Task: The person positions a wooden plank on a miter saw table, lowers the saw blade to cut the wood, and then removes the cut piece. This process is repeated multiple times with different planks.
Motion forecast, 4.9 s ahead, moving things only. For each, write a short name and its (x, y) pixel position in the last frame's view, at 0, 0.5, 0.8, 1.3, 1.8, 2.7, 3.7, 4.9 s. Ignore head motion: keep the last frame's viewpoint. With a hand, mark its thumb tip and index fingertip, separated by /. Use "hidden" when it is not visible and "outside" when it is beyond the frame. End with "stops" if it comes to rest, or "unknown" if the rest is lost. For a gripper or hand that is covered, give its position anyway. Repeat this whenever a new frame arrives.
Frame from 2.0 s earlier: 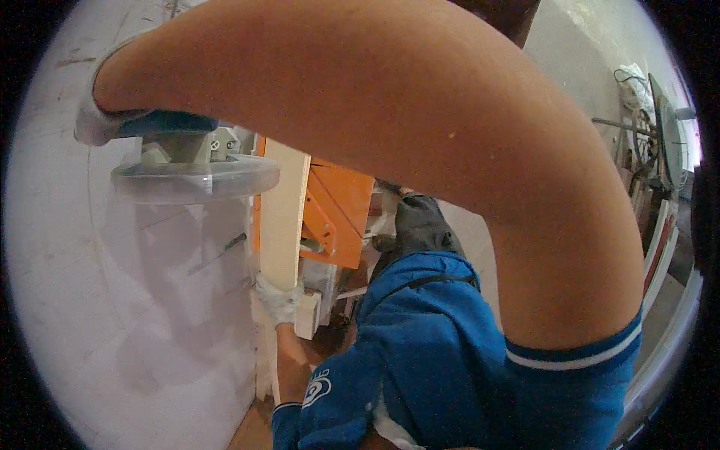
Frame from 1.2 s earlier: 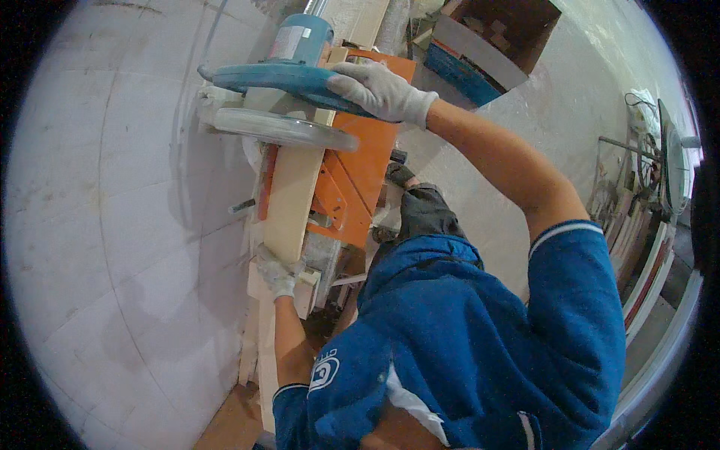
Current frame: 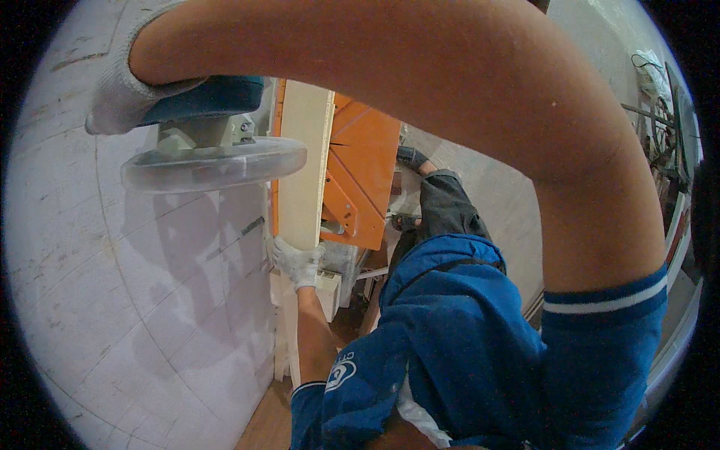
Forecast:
teal miter saw head with blade guard: (202, 126) (212, 124) (216, 125) (227, 123) (250, 121) (230, 129) hidden (228, 128)
right hand: (124, 130)/(130, 122) (124, 126)/(125, 123) (107, 121)/(126, 113) (142, 114)/(137, 111) (249, 112)/(239, 98) (128, 135)/(144, 110) unknown

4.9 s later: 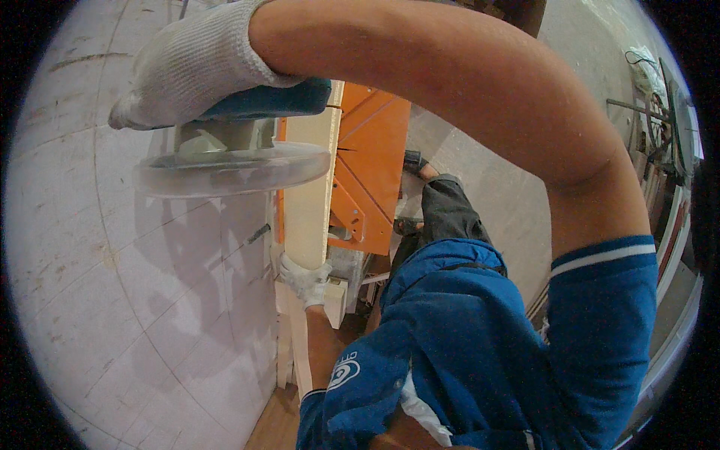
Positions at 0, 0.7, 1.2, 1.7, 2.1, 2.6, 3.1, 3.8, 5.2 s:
teal miter saw head with blade guard: (233, 130) (279, 116) (204, 130) (213, 132) (216, 128) (217, 127) (273, 116) (165, 150) (170, 156)
long pale wooden plank: (305, 236) (304, 245) (305, 247) (306, 240) (305, 241) (306, 244) (305, 245) (294, 291) (296, 286)
left hand: (324, 265)/(283, 252) (325, 260)/(286, 246) (326, 272)/(284, 261) (324, 254)/(284, 244) (326, 258)/(283, 247) (327, 257)/(283, 245) (325, 253)/(284, 242) (328, 247)/(289, 241) (337, 154)/(340, 150)
right hand: (122, 127)/(130, 117) (328, 109)/(322, 102) (109, 150)/(125, 135) (119, 131)/(122, 129) (110, 126)/(119, 124) (112, 127)/(117, 125) (314, 119)/(311, 108) (74, 138)/(122, 79) outside

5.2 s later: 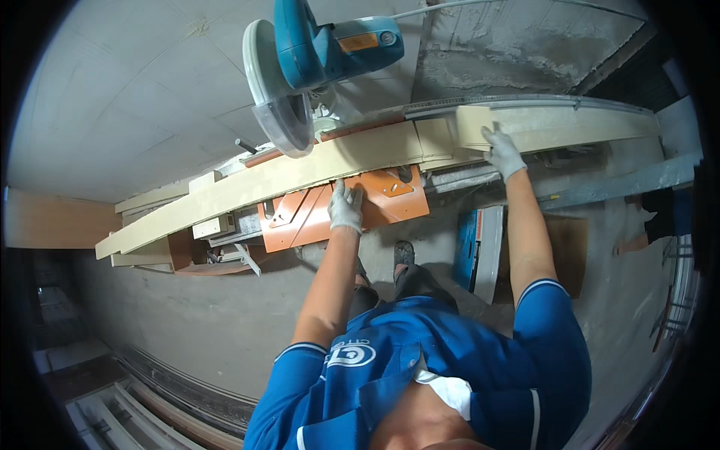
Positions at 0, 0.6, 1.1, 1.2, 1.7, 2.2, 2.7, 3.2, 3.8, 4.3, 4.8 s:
long pale wooden plank: (245, 188) (245, 188) (245, 188) (245, 188) (245, 188) (245, 188) (201, 197) (221, 186) (259, 177) stops
bunch of short cut wood pieces: (456, 133) (413, 141) (397, 141) (396, 141) (442, 161) (522, 246) stops
left hand: (337, 180)/(342, 182) (339, 157)/(343, 164) (362, 156)/(354, 153) (362, 153)/(354, 150) (432, 164)/(416, 154) (421, 242)/(418, 205) (233, 214)/(224, 175) (229, 206)/(227, 175) (244, 205)/(243, 168) stops
right hand: (483, 126)/(480, 130) (452, 126)/(450, 126) (414, 134)/(417, 134) (411, 132)/(414, 130) (474, 165)/(473, 156) (583, 274)/(583, 270) (373, 222)/(375, 218) (334, 178)/(342, 176) (354, 172)/(364, 170) stops

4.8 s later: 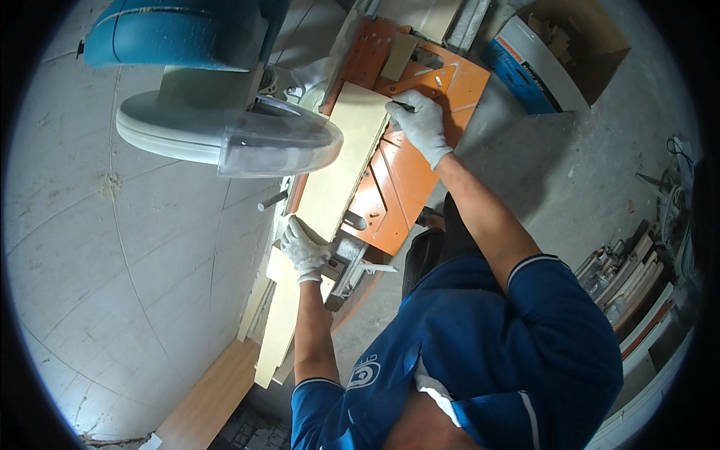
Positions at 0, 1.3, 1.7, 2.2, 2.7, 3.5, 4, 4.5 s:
teal miter saw head with blade guard: (205, 81) (205, 81) (205, 81) (214, 85) (238, 88) (257, 113) (234, 76) (243, 83)
long pale wooden plank: (316, 216) (314, 214) (315, 216) (303, 244) (301, 259) (303, 247) (315, 216) (314, 211)
left hand: (332, 241)/(293, 215) (333, 241)/(292, 215) (333, 241)/(295, 216) (335, 231)/(303, 208) (334, 228)/(304, 205) (329, 250)/(286, 230) (326, 232)/(294, 214) (325, 233)/(293, 210)

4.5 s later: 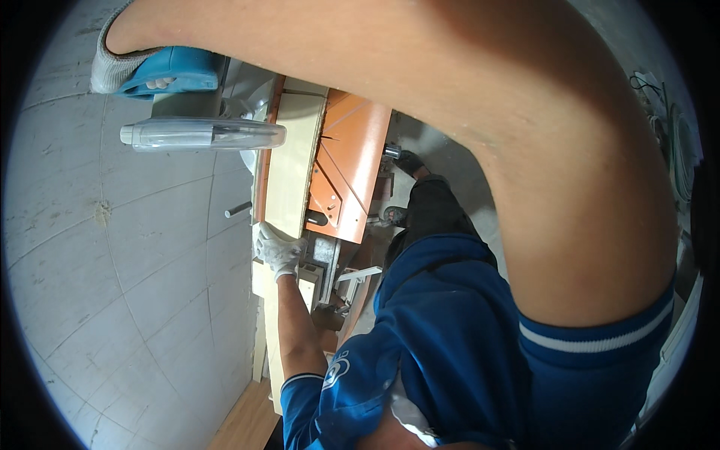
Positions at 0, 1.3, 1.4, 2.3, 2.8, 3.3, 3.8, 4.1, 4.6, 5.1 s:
teal miter saw head with blade guard: (189, 101) (198, 102) (201, 102) (211, 105) (226, 105) (259, 100) (218, 102) (219, 103) (219, 101) (274, 99)
long pale wooden plank: (282, 219) (280, 239) (281, 234) (282, 224) (283, 224) (282, 234) (283, 220) (281, 220) (283, 218) (284, 224)
left hand: (298, 241)/(265, 224) (299, 267)/(263, 254) (299, 261)/(263, 247) (298, 243)/(267, 229) (298, 242)/(269, 229) (303, 260)/(258, 245) (298, 241)/(265, 230) (298, 238)/(266, 228) (301, 237)/(269, 228) (305, 237)/(265, 226)
right hand: (123, 111)/(174, 113) (117, 100)/(133, 98) (123, 99)/(139, 99) (124, 89)/(142, 89) (155, 83)/(192, 80) (213, 80)/(247, 84) (131, 82)/(155, 78) (128, 85)/(161, 79) (138, 85)/(167, 85) (296, 89)/(308, 81)

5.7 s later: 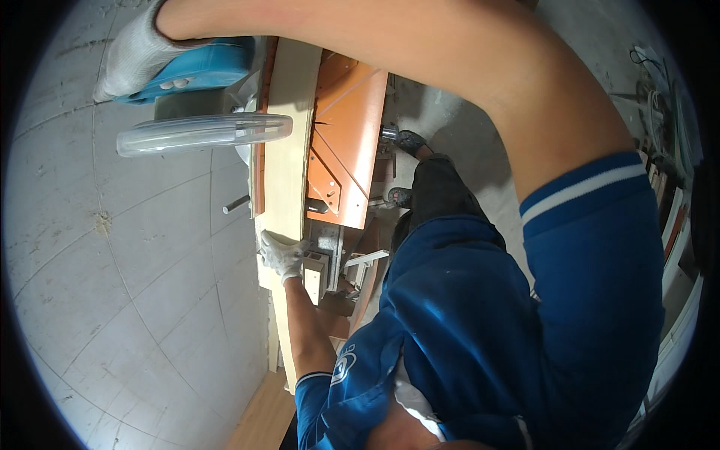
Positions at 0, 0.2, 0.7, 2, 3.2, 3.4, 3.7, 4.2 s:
left hand: (301, 242)/(269, 232) (301, 235)/(269, 224) (304, 223)/(269, 217) (301, 234)/(271, 224) (302, 234)/(266, 216) stops
right hand: (104, 97)/(134, 94) (112, 97)/(136, 84) (108, 101)/(133, 91) (114, 105)/(145, 92) (119, 96)/(146, 85) stops

